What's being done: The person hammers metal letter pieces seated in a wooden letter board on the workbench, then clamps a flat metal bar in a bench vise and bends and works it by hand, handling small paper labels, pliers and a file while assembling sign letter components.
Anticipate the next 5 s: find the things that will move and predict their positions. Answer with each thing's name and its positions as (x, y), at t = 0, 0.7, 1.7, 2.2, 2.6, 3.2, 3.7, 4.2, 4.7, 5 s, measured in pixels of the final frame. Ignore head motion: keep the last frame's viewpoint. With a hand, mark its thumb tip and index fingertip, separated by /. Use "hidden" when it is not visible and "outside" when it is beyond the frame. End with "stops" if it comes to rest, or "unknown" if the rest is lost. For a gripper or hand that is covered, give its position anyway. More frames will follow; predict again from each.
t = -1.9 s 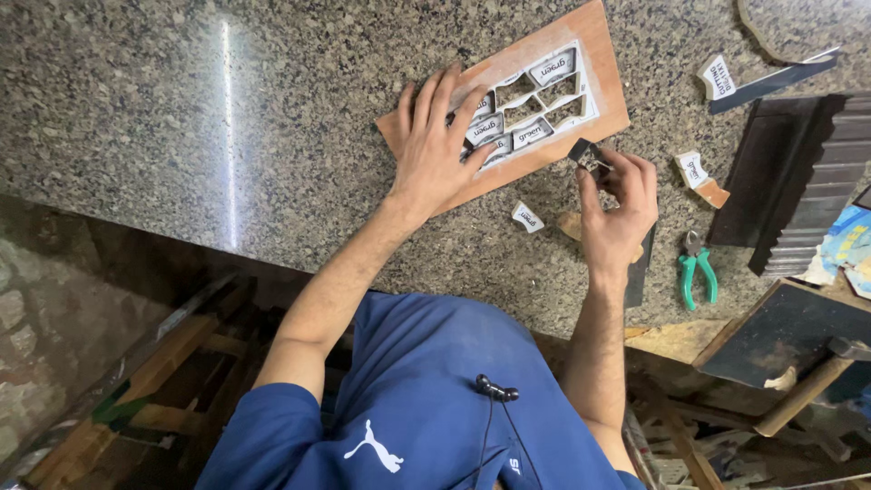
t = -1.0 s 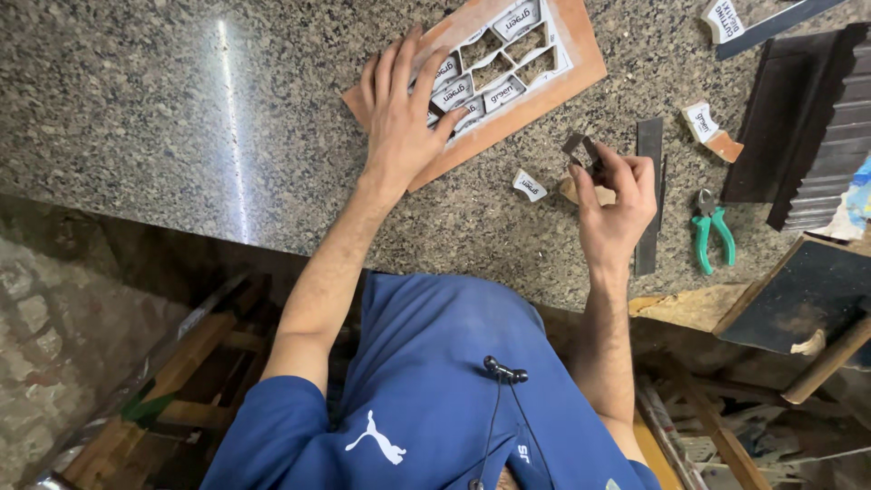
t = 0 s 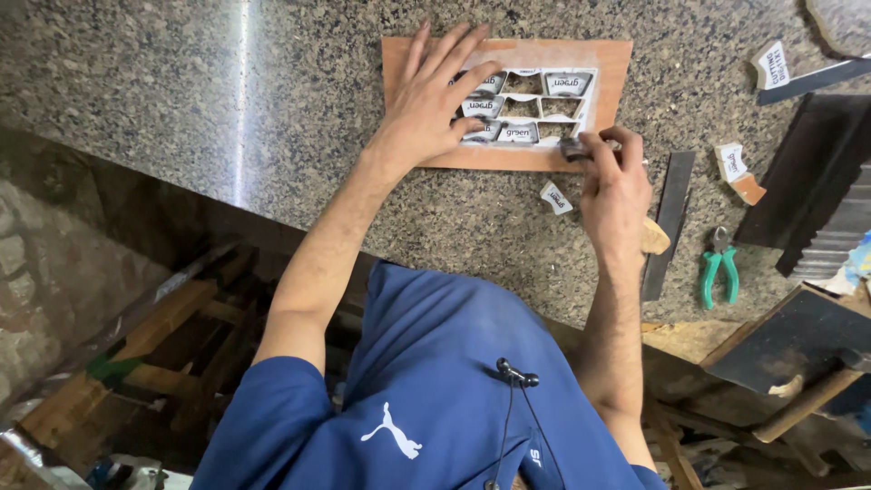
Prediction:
small bent metal piece: (577, 148) (568, 151) (564, 153) (515, 112) (514, 113) (513, 114) (514, 117) (516, 121) (522, 119) (522, 116)
wooden tapping block: (651, 235) (651, 235) (651, 235) (651, 235) (651, 235) (651, 235) (651, 235) (651, 235) (643, 225) (579, 179)
left hand: (482, 130)/(498, 65) (482, 130)/(500, 65) (483, 129)/(499, 68) (489, 131)/(506, 70) (486, 130)/(505, 70) (509, 127)/(514, 80) (501, 133)/(508, 104) (502, 138)/(508, 100) (518, 130)/(527, 110) (518, 129)/(527, 108)
right hand: (594, 166)/(585, 139) (578, 167)/(588, 139) (556, 166)/(583, 132) (533, 127)/(527, 101) (528, 131)/(524, 102) (532, 138)/(526, 101) (525, 133)/(524, 99) (577, 160)/(605, 124) (645, 236)/(661, 213) (579, 198)/(616, 169)

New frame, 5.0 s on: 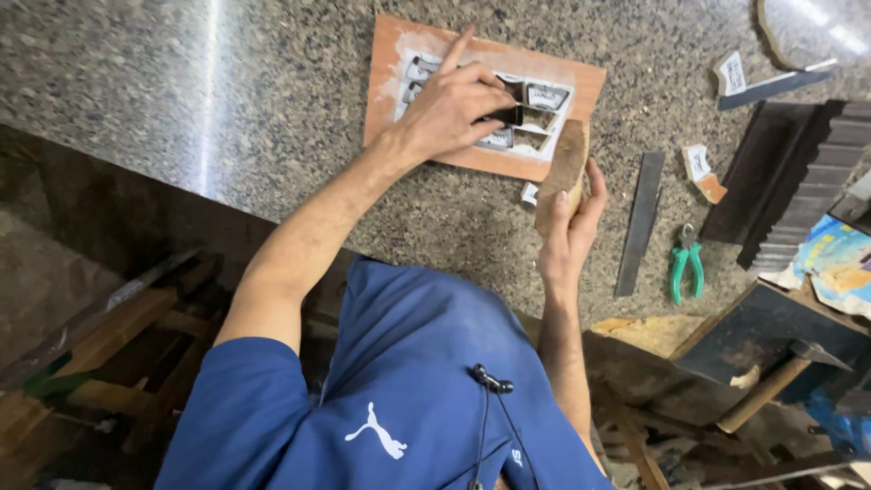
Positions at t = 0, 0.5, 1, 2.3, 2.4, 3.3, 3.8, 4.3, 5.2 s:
wooden tapping block: (562, 174) (554, 133) (548, 126) (504, 118) (494, 110) (546, 118) (505, 109) (551, 124) (610, 159)
left hand: (501, 127)/(511, 107) (507, 121)/(512, 103) (505, 125)/(513, 104) (439, 96)/(459, 49) (452, 91)/(457, 46) (441, 89)/(453, 48) (440, 81)/(448, 47) (448, 85)/(454, 51) (446, 89)/(447, 55)
right hand: (563, 193)/(596, 166) (531, 148)/(567, 130) (530, 148)/(561, 130) (510, 163)/(521, 140) (503, 163)/(511, 129) (527, 153)/(549, 134) (513, 160)/(522, 132) (517, 157)/(535, 131) (538, 195)/(545, 169)

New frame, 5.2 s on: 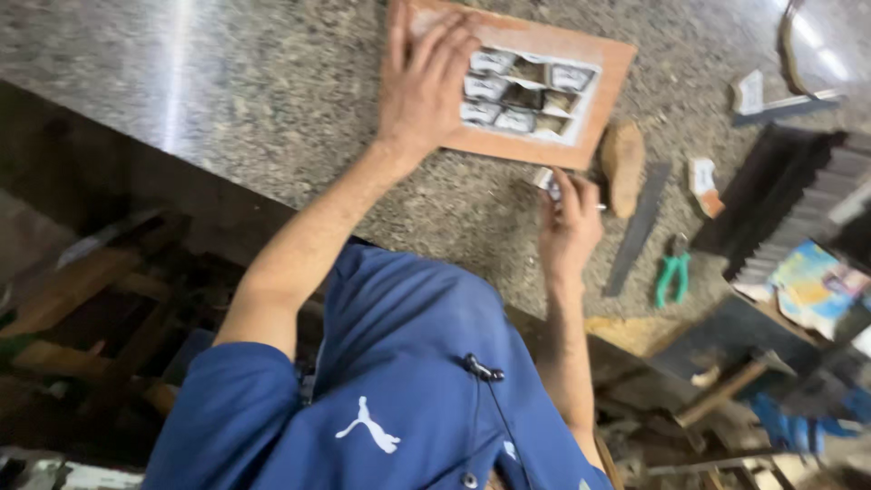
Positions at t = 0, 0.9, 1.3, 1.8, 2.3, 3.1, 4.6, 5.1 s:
wooden letter board with cut-outs: (508, 84) (509, 80) (506, 81) (505, 86) (506, 85) (507, 84) (495, 102) (498, 112)
small white-labelled cut-out piece: (547, 182) (521, 97) (518, 95) (529, 98) (520, 106) stops
wooden tapping block: (622, 166) (622, 166) (622, 166) (622, 166) (645, 184) (605, 123) (592, 227) (592, 227)
wooden-handled hammer: (732, 385) (732, 385) (732, 385) (732, 385) (732, 385) (732, 385) (750, 373) (710, 329)
left hand: (463, 71)/(470, 35) (470, 69)/(474, 39) (466, 78)/(474, 43) (466, 75)/(473, 39) (465, 68)/(472, 34) (463, 61)/(465, 22) (458, 73)/(463, 52) (468, 77)/(475, 45)
right hand: (543, 192)/(555, 167) (534, 121)/(522, 85) (539, 114)/(527, 89) (534, 120)/(543, 89) (644, 203)/(681, 179) (562, 138)/(594, 113) (766, 359)/(771, 368) (755, 283)/(722, 301)

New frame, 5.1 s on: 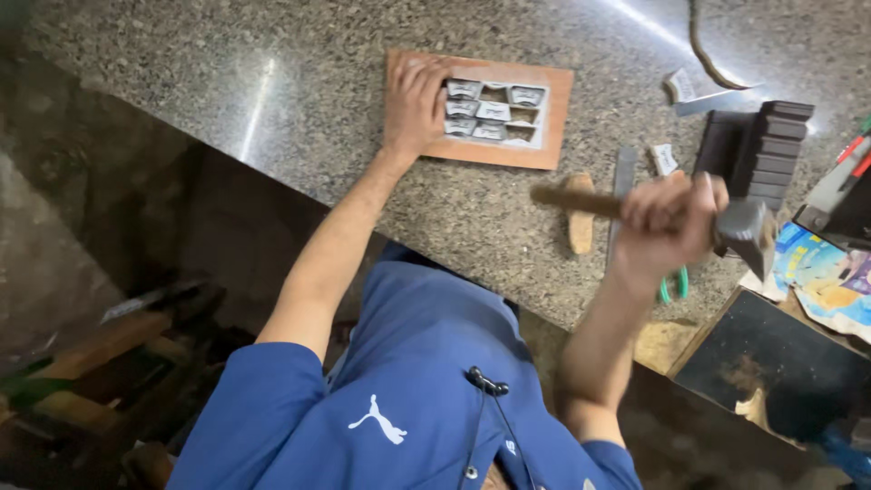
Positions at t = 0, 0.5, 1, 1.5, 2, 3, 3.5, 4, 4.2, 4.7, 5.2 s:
wooden-handled hammer: (667, 214) (520, 83) (510, 57) (547, 81) (557, 91) (534, 64) (550, 169) (553, 197) (541, 211) (532, 185) (494, 152)
left hand: (452, 83)/(455, 59) (450, 101)/(453, 67) (451, 100)/(454, 60) (452, 92)/(453, 65) (454, 86)/(456, 58) (450, 94)/(451, 63) (454, 95)/(456, 71) unknown
right hand: (706, 187)/(687, 215) (552, 67)/(555, 83) (557, 27)/(554, 53) (573, 47)/(574, 68) (585, 72)/(587, 92) (550, 31)/(556, 53) (559, 161)/(565, 170) (540, 236)/(575, 215) (525, 249)/(568, 224) (520, 214)/(553, 183) (511, 202)/(536, 174)

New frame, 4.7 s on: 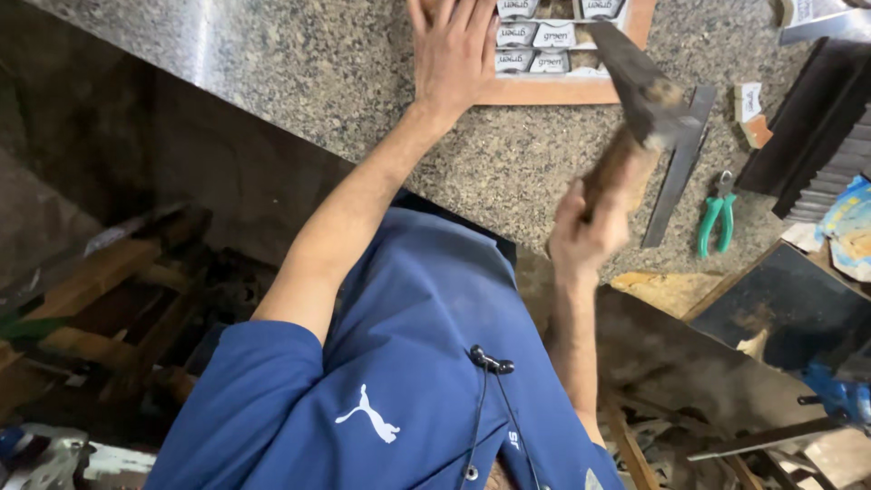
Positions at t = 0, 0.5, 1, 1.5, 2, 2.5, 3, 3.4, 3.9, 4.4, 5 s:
wooden letter board with cut-outs: (535, 33) (536, 30) (533, 30) (530, 29) (528, 32) (553, 29) outside (565, 46) (503, 75) stops
wooden-handled hammer: (619, 163) (578, 116) (627, 192) (584, 198) (680, 201) (705, 57) (679, 8) (673, 60) stops
left hand: (494, 24)/outside (494, 25)/outside (491, 22)/outside (492, 20)/outside (530, 98)/(538, 12) (546, 117)/(574, 1) outside (537, 103)/outside (500, 134)/(496, 62) (478, 110)/(472, 81) (485, 106)/(483, 79)
right hand: (574, 174)/(625, 143) (566, 159)/(608, 131) (595, 222)/(644, 196) (557, 218)/(591, 190) (642, 218)/(702, 199) (684, 112)/(719, 63) (660, 70)/(688, 27) (606, 164)/(643, 137) (599, 174)/(619, 151) (599, 174)/(617, 152) (601, 178)/(617, 158)

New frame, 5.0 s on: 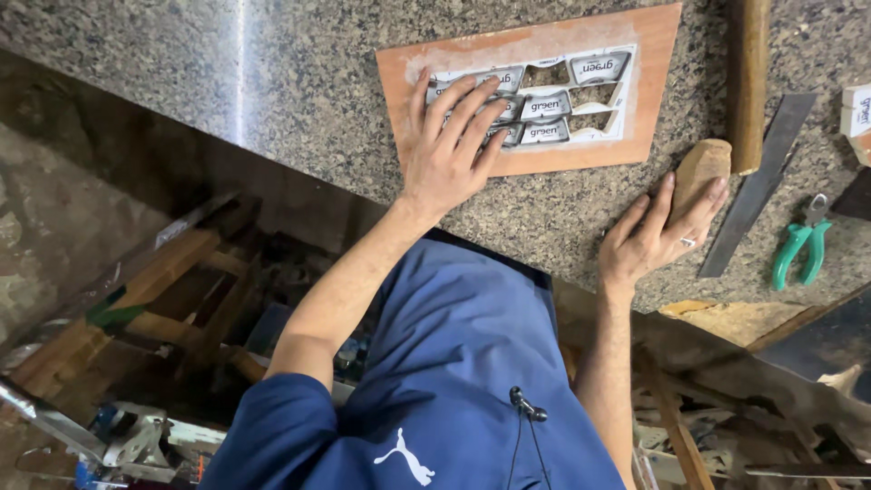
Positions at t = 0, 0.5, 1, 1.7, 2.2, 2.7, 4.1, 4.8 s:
wooden tapping block: (700, 182) (700, 187) (700, 189) (700, 184) (696, 180) (691, 175) (674, 188) (674, 188)
left hand: (503, 131)/(499, 103) (503, 133)/(500, 106) (503, 135)/(500, 107) (503, 133)/(497, 102) (511, 140)/(502, 97) (534, 166)/(546, 92) (562, 144)/(584, 107) outside
right hand: (650, 197)/(671, 173) (650, 201)/(671, 178) (651, 204)/(671, 181) (650, 200)/(671, 177) (646, 195)/(667, 171) (643, 189)/(666, 167) (767, 237)/(796, 227) (765, 307)/(780, 297)

